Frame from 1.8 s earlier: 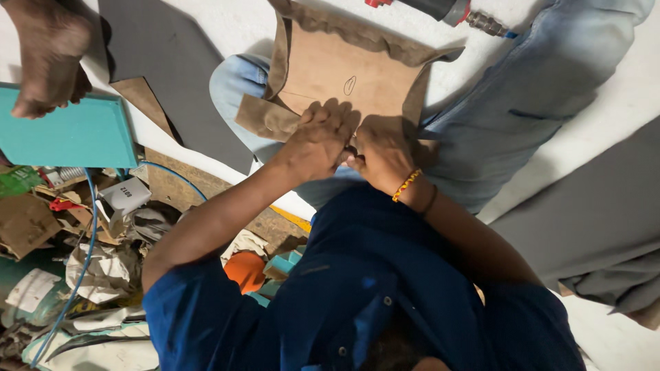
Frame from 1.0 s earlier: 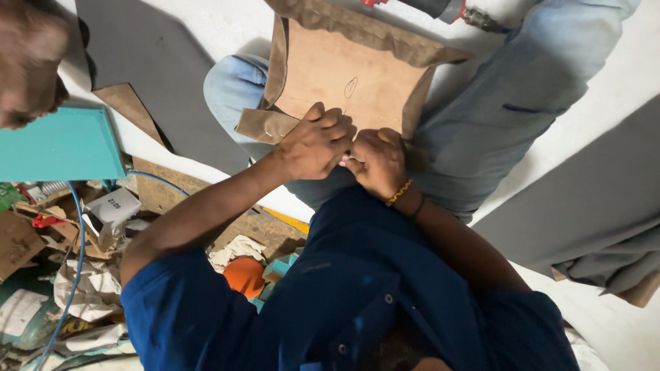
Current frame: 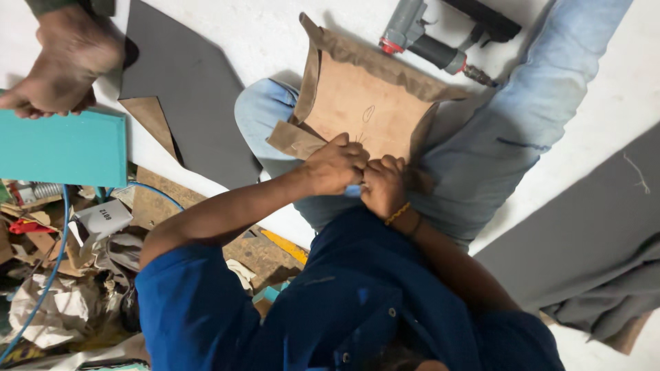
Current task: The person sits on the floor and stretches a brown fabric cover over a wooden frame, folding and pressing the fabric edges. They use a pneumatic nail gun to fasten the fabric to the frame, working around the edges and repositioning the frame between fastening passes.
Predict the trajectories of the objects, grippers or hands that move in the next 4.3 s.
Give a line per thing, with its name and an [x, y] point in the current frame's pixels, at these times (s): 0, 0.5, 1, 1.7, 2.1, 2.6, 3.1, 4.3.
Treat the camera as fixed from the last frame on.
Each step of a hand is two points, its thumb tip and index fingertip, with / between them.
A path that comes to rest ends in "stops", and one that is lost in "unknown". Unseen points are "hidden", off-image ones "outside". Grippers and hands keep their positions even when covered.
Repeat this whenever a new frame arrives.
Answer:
wooden frame with brown fabric cover: [361, 108] [361, 99] [347, 89] [358, 58] [339, 57] [344, 52] [350, 46] [351, 52]
left hand: [349, 183]/[355, 180] [375, 93]/[376, 83] [388, 151]/[330, 111] [370, 126]/[335, 63] [323, 113]/[304, 77] [336, 115]/[317, 77] [344, 110]/[326, 73] [346, 121]/[329, 73]
right hand: [365, 186]/[362, 177] [384, 114]/[372, 109] [376, 113]/[371, 116] [370, 87]/[365, 84] [345, 98]/[342, 89] [345, 90]/[345, 88] [362, 102]/[358, 92] outside

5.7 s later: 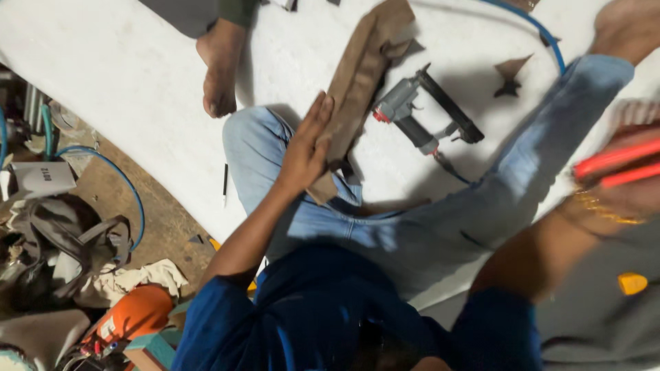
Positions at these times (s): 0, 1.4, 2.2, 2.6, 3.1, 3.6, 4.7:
wooden frame with brown fabric cover: [356, 93] [371, 102] [363, 93] [372, 94] [381, 112] stops
red-handled pincers: [619, 165] [381, 143] [430, 130] [493, 74] [502, 91] stops
left hand: [326, 142]/[328, 100] [347, 148]/[353, 105] [346, 146]/[333, 97] [368, 165]/[343, 103] [367, 190]/[350, 126] [363, 199]/[353, 128] [360, 145]/[368, 106]
right hand: [654, 139]/[646, 127] [383, 157]/[375, 137] [425, 123]/[426, 114] [495, 70]/[507, 43] [400, 143]/[388, 140] [396, 132]/[380, 126] [386, 132]/[375, 126]

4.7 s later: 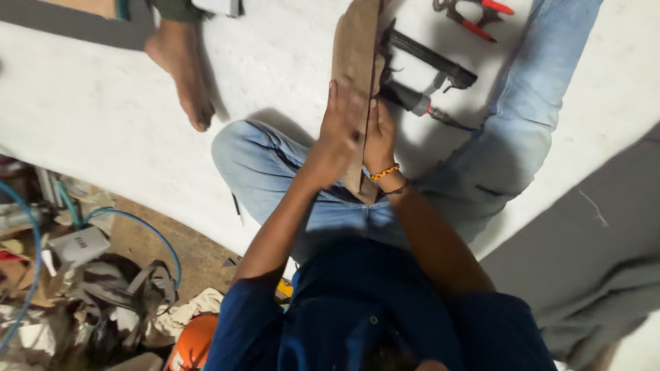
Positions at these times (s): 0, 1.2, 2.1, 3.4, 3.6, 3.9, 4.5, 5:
wooden frame with brown fabric cover: [359, 88] [320, 91] [317, 75] [314, 87] [318, 87] [319, 83] [329, 100] [334, 103]
grey and red pneumatic nail gun: [421, 74] [421, 74] [368, 122] [365, 137] [349, 152] [349, 132] [417, 74] [417, 74]
left hand: [348, 126]/[343, 84] [311, 144]/[313, 98] [304, 138]/[306, 107] [295, 138]/[242, 102] [293, 141]/[247, 98] [306, 139]/[248, 96] [330, 167]/[296, 136] [346, 160]/[311, 135]
right hand: [372, 104]/[360, 102] [326, 105]/[324, 112] [371, 136]/[366, 114] [370, 152]/[367, 131] [355, 164]/[348, 140] [359, 142]/[366, 126] [365, 121]/[367, 106] [338, 146]/[338, 148]

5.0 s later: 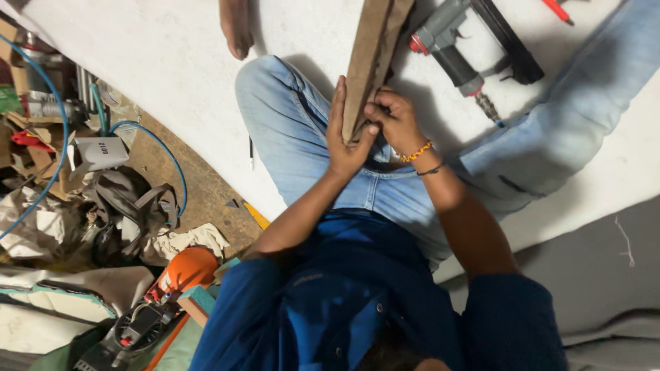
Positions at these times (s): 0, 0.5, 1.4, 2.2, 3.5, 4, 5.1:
wooden frame with brown fabric cover: [374, 57] [381, 7] outside [335, 13] [395, 150] [409, 161] [418, 156]
grey and red pneumatic nail gun: [469, 43] [466, 40] [396, 87] [482, 28] [484, 44] stops
left hand: [370, 120]/[341, 83] [361, 65]/[342, 31] [355, 62]/[325, 22] [276, 65]/[267, 42] [383, 101]/[397, 96] [424, 145]/[438, 140] [435, 144]/[447, 105]
right hand: [367, 108]/[366, 110] [427, 70]/[450, 51] [400, 116]/[404, 105] [456, 56]/[467, 40] [417, 180]/[415, 173] [429, 178]/[461, 159] [483, 130]/[461, 144]

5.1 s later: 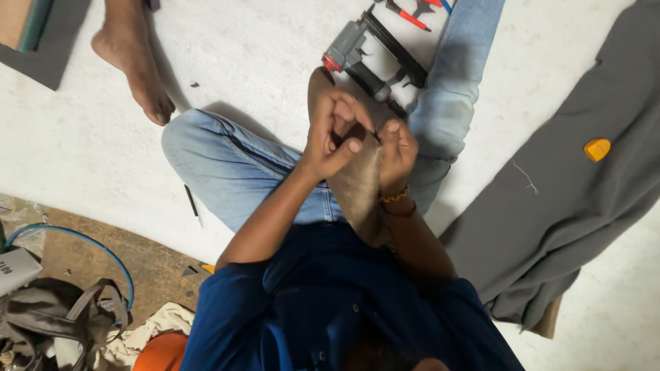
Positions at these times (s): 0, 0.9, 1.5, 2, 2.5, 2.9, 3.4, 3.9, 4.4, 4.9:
wooden frame with brown fabric cover: [354, 163] [253, 95] [262, 89] [264, 80] [268, 90] [271, 88] [257, 75] [247, 84] [253, 70] [241, 65]
grey and red pneumatic nail gun: [371, 60] [371, 60] [371, 60] [371, 60] [371, 60] [367, 56] [356, 65] [331, 81] [350, 54] [351, 58]
left hand: [364, 148]/[361, 114] [258, 85]/[278, 2] [254, 86]/[301, 11] [299, 43]/[308, 23] [323, 54]/[312, 40] [315, 49]/[301, 32] [299, 25]/[281, 11] [289, 35]/[284, 14] [286, 23]/outside [239, 78]/outside
right hand: [396, 126]/[383, 142] [297, 23]/[293, 49] [297, 61]/[288, 72] [296, 58]/[290, 70] [309, 75]/[296, 70] [345, 78]/[356, 63] [340, 98]/[351, 80] [321, 114]/[330, 105] [341, 91]/[358, 71] [312, 82]/[315, 71]

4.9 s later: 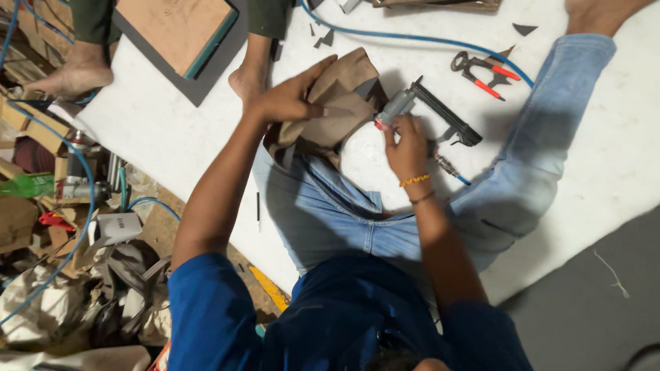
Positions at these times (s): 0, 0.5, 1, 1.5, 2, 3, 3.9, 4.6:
wooden frame with brown fabric cover: [328, 108] [372, 127] [377, 129] [384, 141] [374, 148] [362, 150] [350, 121] [344, 125]
grey and red pneumatic nail gun: [423, 115] [440, 121] [440, 121] [440, 121] [440, 121] [440, 121] [432, 115] [400, 109]
left hand: [324, 118]/[336, 53] [366, 147]/[368, 88] [367, 149]/[372, 87] [385, 156]/[383, 92] [389, 83]/[406, 70] [392, 124]/[404, 82] [324, 121]/[349, 81] [328, 125]/[344, 90]
right hand: [384, 130]/[389, 122] [409, 120]/[417, 106] [420, 107]/[424, 94] [433, 103]/[416, 107] [430, 100]/[409, 99] [408, 111]/[395, 101] [393, 141]/[409, 126] [395, 134]/[403, 127]

